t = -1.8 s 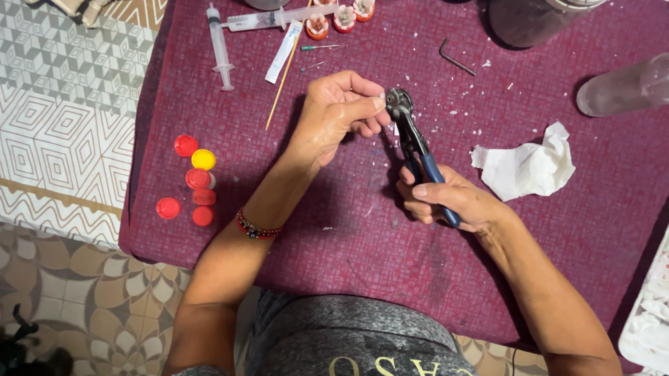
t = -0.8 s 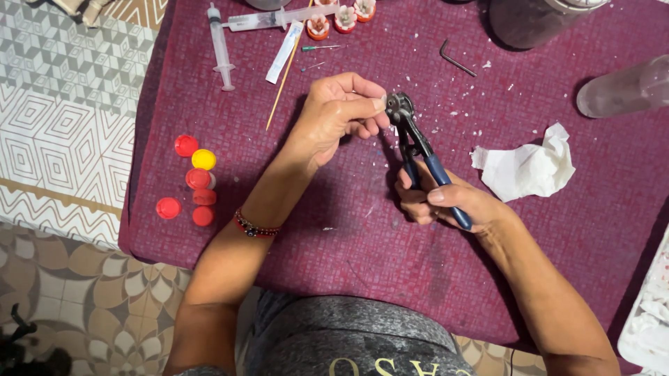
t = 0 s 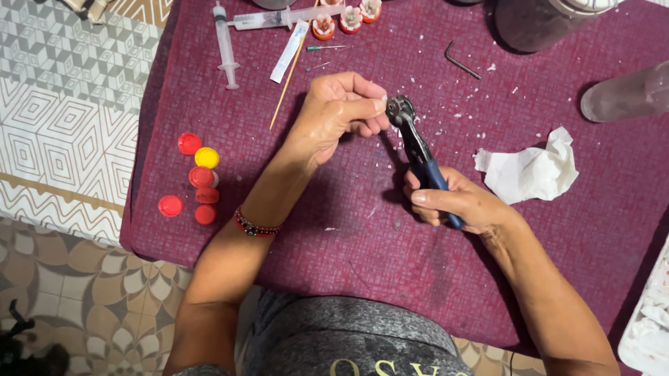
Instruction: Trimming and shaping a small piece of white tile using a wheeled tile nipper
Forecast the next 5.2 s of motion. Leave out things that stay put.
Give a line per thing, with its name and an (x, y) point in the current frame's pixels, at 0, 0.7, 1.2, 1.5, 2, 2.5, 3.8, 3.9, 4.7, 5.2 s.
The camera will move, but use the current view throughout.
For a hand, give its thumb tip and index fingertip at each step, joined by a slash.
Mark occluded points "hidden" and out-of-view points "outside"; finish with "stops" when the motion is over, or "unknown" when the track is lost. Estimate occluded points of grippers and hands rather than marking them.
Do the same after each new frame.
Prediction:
right hand: (413, 198)/(410, 194) (418, 199)/(420, 194) (422, 197)/(402, 191) (412, 196)/(406, 192) (419, 193)/(399, 187) (424, 188)/(398, 182) (420, 191)/(396, 185) (420, 191)/(396, 186) (425, 186)/(394, 184) (418, 182)/(408, 189)

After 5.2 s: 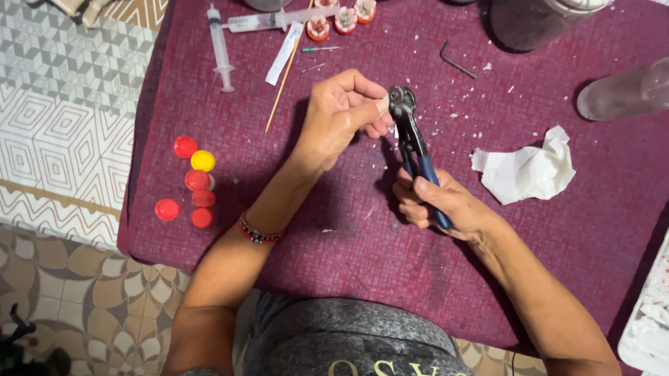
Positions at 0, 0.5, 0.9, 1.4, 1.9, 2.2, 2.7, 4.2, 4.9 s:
wheeled tile nipper with blue handles: (413, 150) (433, 137) (432, 139) (478, 112) (474, 113) (472, 112) (471, 116) (420, 156) (420, 154)
petal-shaped white tile piece: (385, 101) (383, 91) (378, 85) (340, 86) (344, 116) (343, 117) (343, 117) hidden hidden
square white tile piece: hidden hidden hidden (349, 91) (349, 91) (349, 91) (349, 91) (389, 107) (386, 108)
left hand: (386, 105)/(386, 94) (366, 95)/(389, 79) (381, 85)/(385, 75) (335, 83)/(340, 85) (337, 113)/(339, 108) (319, 99)/(335, 100) (328, 66)/(341, 56) (389, 106)/(396, 92) (389, 111)/(396, 95)
right hand: (414, 183)/(404, 189) (456, 156)/(421, 174) (454, 158)/(418, 175) (488, 146)/(448, 145) (486, 140)/(446, 148) (485, 142)/(444, 147) (458, 171)/(441, 153) (422, 201)/(407, 193) (414, 203)/(410, 191)

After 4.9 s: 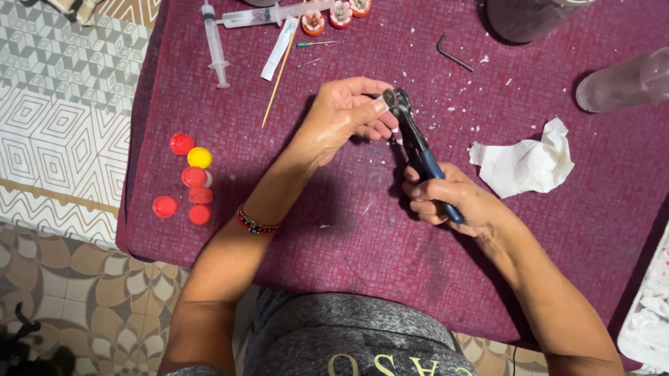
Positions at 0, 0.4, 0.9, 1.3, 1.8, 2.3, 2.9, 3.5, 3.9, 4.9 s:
wheeled tile nipper with blue handles: (417, 148) (417, 148) (444, 133) (452, 118) (431, 136) (422, 144) (425, 145) (420, 147) (419, 147) (414, 150)
square white tile piece: (384, 102) (385, 106) (380, 99) (372, 89) (377, 97) (381, 101) (380, 101) (381, 104) stops
left hand: (386, 105)/(393, 89) (389, 110)/(394, 82) (382, 108)/(390, 82) (375, 87)/(382, 75) (376, 94)/(376, 89) (378, 100)/(382, 90) (381, 110)/(388, 87) (383, 114)/(386, 93) stops
right hand: (411, 197)/(408, 185) (409, 194)/(408, 180) (476, 182)/(417, 172) (458, 178)/(427, 155) (435, 175)/(424, 175) (437, 189)/(415, 180) (438, 190)/(411, 178) (429, 193)/(409, 183) (426, 193)/(413, 186) (417, 199)/(417, 193)

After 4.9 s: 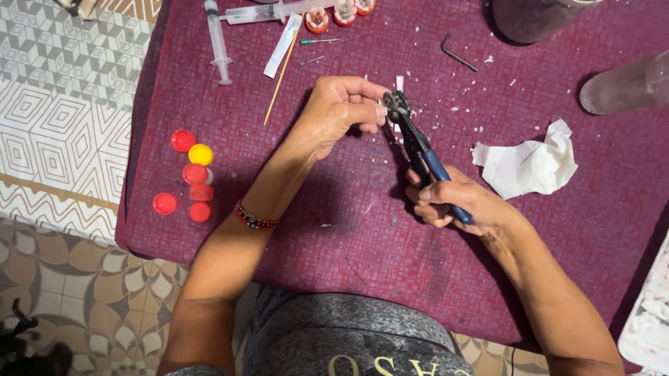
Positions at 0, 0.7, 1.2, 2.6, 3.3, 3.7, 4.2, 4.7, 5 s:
wheeled tile nipper with blue handles: (417, 149) (417, 151) (418, 157) (435, 133) (420, 147) stops
right hand: (419, 199)/(420, 192) (418, 203)/(414, 187) (420, 216)/(407, 194) (451, 182)/(428, 172) (438, 197)/(405, 183) (440, 197)/(406, 181) (430, 197)/(408, 185) (428, 201)/(407, 186) (425, 203)/(410, 187)

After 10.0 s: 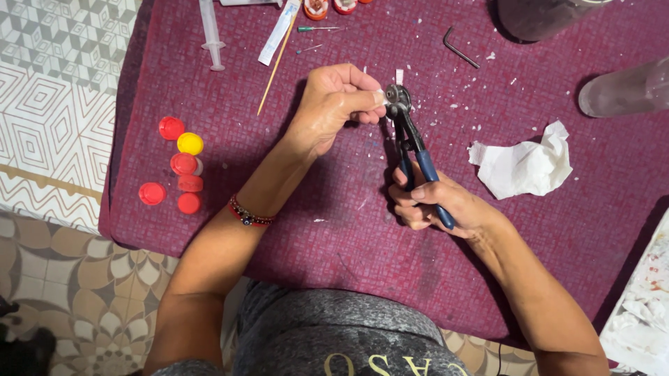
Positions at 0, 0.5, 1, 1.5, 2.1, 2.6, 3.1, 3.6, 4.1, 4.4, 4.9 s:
wheeled tile nipper with blue handles: (412, 149) (418, 142) (427, 143) (422, 148) (419, 149) (417, 149) (418, 150) (415, 150) (417, 149) (417, 150) (422, 145)
left hand: (384, 99)/(379, 94) (387, 94)/(384, 76) (384, 97)/(376, 94) (382, 111)/(382, 104) (383, 110)/(380, 102) (384, 109)/(380, 102) (386, 108)/(380, 102) (385, 109)/(379, 102) (387, 107)/(379, 102) (388, 107)/(380, 101) (387, 100)/(380, 90)
right hand: (411, 199)/(405, 184) (414, 191)/(410, 180) (435, 199)/(416, 182) (433, 204)/(411, 187) (431, 204)/(411, 186) (418, 202)/(416, 188) (424, 203)/(410, 186) (417, 202)/(411, 187) (425, 200)/(412, 184) (419, 198)/(414, 186) (427, 194)/(413, 178)

